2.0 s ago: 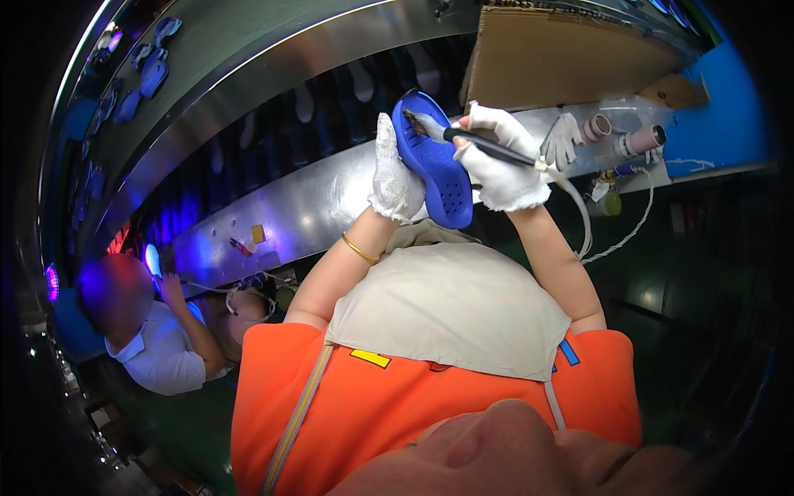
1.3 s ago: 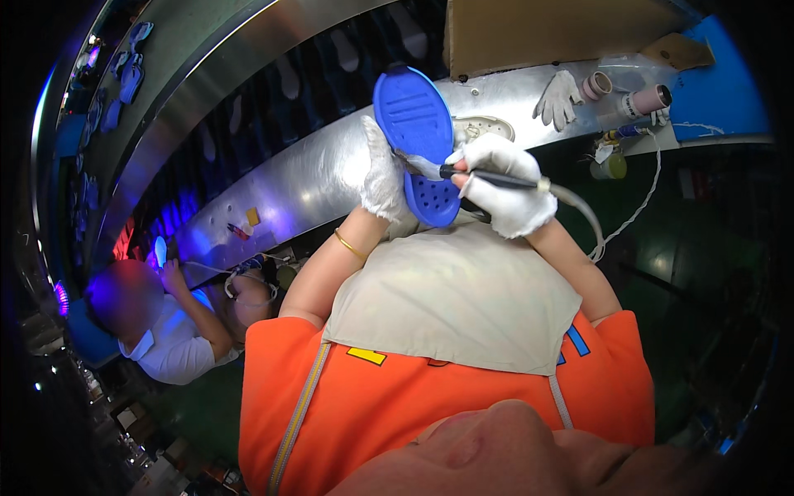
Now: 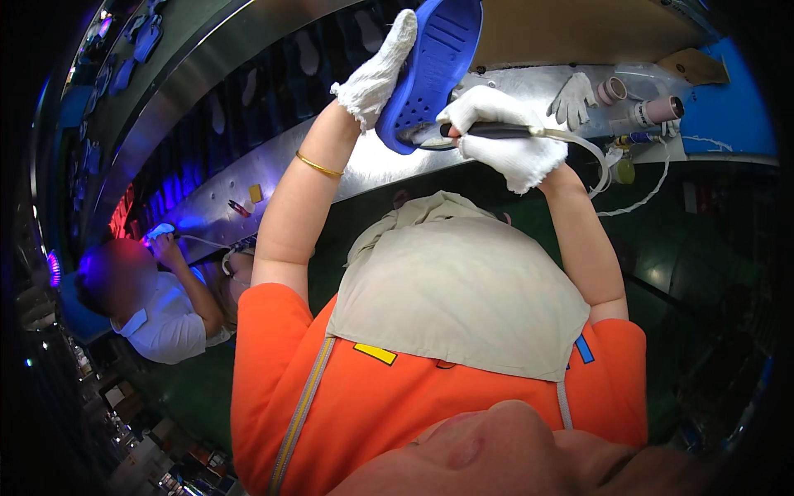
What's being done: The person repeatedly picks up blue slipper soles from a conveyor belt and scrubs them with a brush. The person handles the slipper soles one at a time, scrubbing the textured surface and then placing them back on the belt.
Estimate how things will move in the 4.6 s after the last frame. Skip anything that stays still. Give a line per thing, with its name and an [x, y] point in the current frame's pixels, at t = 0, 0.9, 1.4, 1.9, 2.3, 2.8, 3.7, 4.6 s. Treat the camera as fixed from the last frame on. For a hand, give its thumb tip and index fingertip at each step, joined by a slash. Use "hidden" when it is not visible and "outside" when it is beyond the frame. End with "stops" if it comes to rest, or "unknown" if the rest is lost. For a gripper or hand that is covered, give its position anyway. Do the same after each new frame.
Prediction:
blue slipper sole: [431, 68] [393, 50] [440, 100] [430, 85] [411, 73] [417, 53] [412, 46] [456, 51]
black-handled brush with hose: [476, 130] [515, 107] [517, 84] [479, 126] [487, 129] [497, 122] [494, 136] [483, 122]
left hand: [409, 15]/[451, 50] outside/[427, 12] [403, 76]/[444, 69] [380, 53]/[451, 52] [343, 50]/[437, 40] [349, 51]/[437, 29] [355, 22]/[437, 19] [419, 15]/[458, 36]
right hand: [459, 143]/[459, 133] [498, 122]/[497, 109] [497, 82]/[505, 70] [462, 128]/[464, 106] [468, 137]/[467, 121] [481, 128]/[485, 113] [493, 140]/[491, 125] [470, 139]/[467, 122]

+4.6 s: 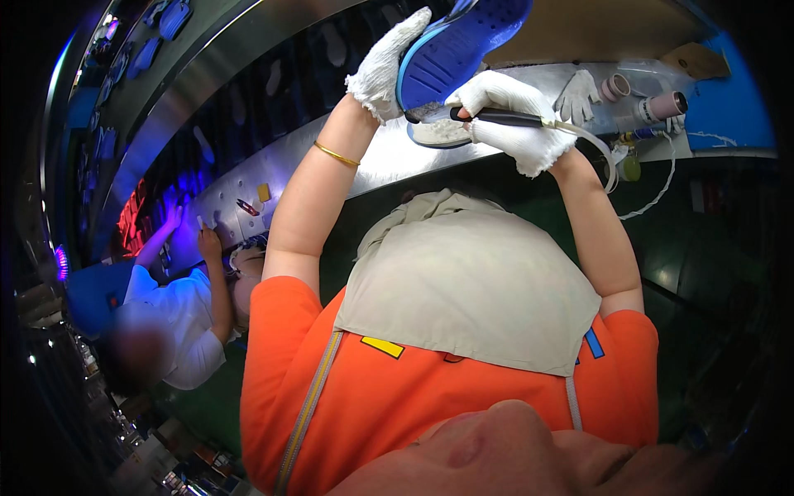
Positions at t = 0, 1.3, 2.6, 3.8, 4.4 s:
blue slipper sole: [457, 47] [443, 75] [443, 82] [474, 104] [474, 48]
black-handled brush with hose: [484, 115] [509, 110] [519, 88] [514, 136] [527, 112]
left hand: [419, 14]/[458, 33] [406, 56]/[462, 59] [413, 59]/[451, 63] [470, 72]/[483, 75] [442, 9]/[480, 24]
right hand: [472, 132]/[468, 115] [496, 109]/[492, 99] [514, 93]/[510, 81] [494, 147]/[493, 139] [566, 103]/[536, 86]

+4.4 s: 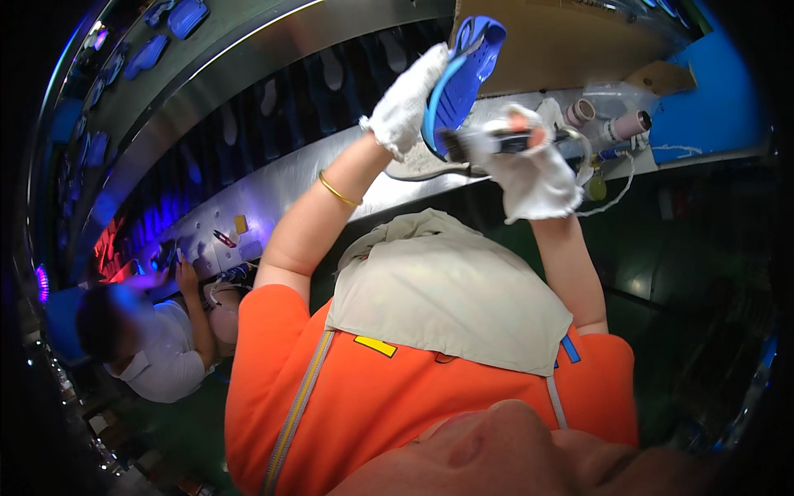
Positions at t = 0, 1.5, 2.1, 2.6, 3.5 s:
blue slipper sole: hidden [417, 107] [446, 161] [435, 182] [396, 81]
black-handled brush with hose: [509, 143] [525, 129] [493, 157] [486, 203] [480, 163]
left hand: [434, 48]/[466, 61] [373, 61]/[446, 75] [396, 112]/[443, 114] [396, 126]/[448, 138] [314, 88]/[429, 61]
right hand: [544, 134]/[516, 119] [514, 128]/[519, 110] [473, 165]/[481, 142] [472, 209]/[476, 193] [468, 162]/[470, 153]

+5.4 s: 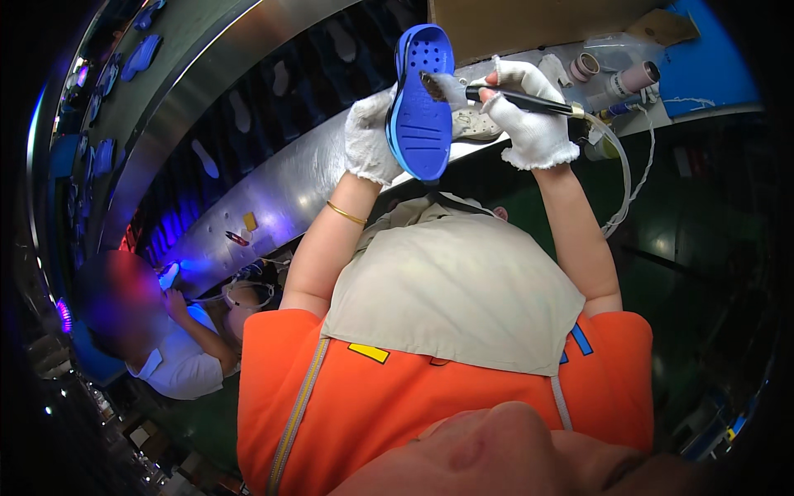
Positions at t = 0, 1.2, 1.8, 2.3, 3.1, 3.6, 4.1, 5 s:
blue slipper sole: [422, 102] [404, 67] [402, 55] [395, 55] [429, 54] [432, 97] [417, 75] [428, 94]
black-handled brush with hose: [499, 98] [487, 104] [467, 131] [468, 145] [458, 128] [472, 120] [481, 114] [494, 57]
left hand: [373, 93]/[420, 77] [343, 56]/[419, 38] [337, 49]/[418, 28] [335, 36]/[425, 25] [384, 26]/[429, 39] [427, 56]/[442, 81] [379, 44]/[429, 56] [380, 74]/[443, 75]
right hand: [483, 99]/[488, 80] [471, 108]/[471, 95] [456, 136]/[456, 124] [466, 144]/[462, 130] [453, 141]/[447, 127] [467, 134]/[459, 125] [470, 116]/[469, 108] [473, 60]/[478, 46]

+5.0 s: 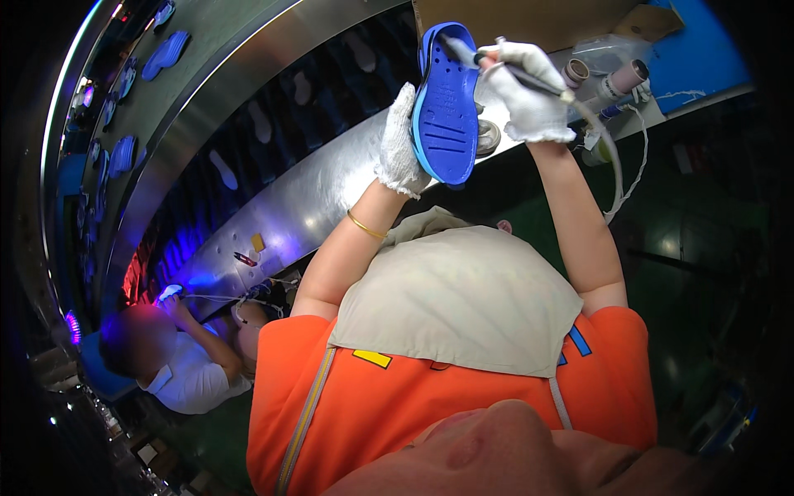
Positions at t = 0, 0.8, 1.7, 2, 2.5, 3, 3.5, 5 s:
blue slipper sole: [445, 104] [430, 94] [427, 87] [427, 72] [283, 48] [187, 56] hidden hidden
blue slipper sole: [165, 53] [165, 53] [165, 53] [165, 53] [165, 53] [127, 64] [234, 52] [420, 176]
black-handled brush with hose: [505, 68] [506, 89] [493, 132] [515, 115] [533, 105] [499, 105] [515, 110] [475, 187]
left hand: [404, 86]/[460, 86] [389, 79]/[436, 74] [397, 72]/[428, 73] [393, 52]/[424, 46] outside [162, 48]/[149, 53] [235, 39]/[263, 26] [365, 142]/[431, 137]
right hand: [487, 71]/[490, 59] [490, 90]/[487, 77] [523, 122]/[507, 112] [545, 114]/[529, 102] [550, 103]/[544, 96] [491, 108]/[495, 97] [505, 110]/[510, 92] [461, 193]/[461, 179]

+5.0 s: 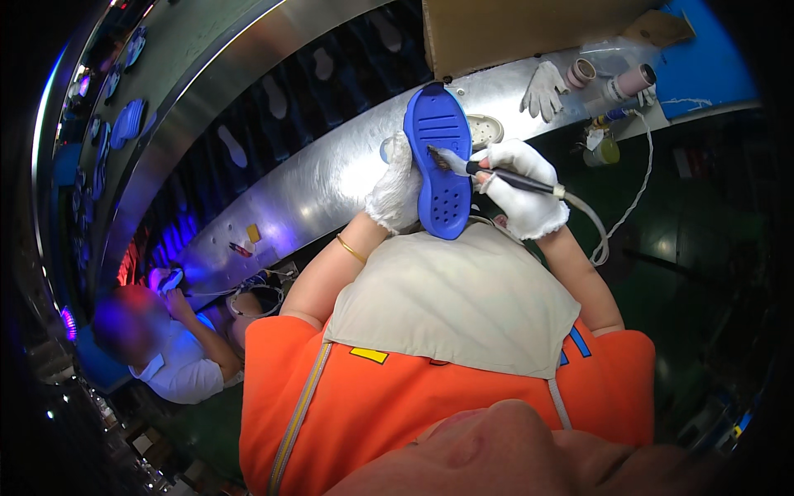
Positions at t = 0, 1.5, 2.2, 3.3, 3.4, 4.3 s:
blue slipper sole: [439, 161] [397, 99] [377, 106] [396, 114] [386, 111] [372, 88]
black-handled brush with hose: [494, 175] [448, 152] [464, 135] [447, 145] [448, 153] [451, 143]
left hand: [387, 123]/[450, 124] [388, 53]/[422, 72] [367, 54]/[406, 70] [337, 89]/[416, 76] [331, 90]/[408, 75] [309, 91]/[390, 53]
right hand: [480, 180]/[482, 166] [444, 163]/[437, 155] [456, 142]/[451, 135] [434, 150]/[434, 134] [430, 160]/[430, 143] [437, 153]/[437, 138]

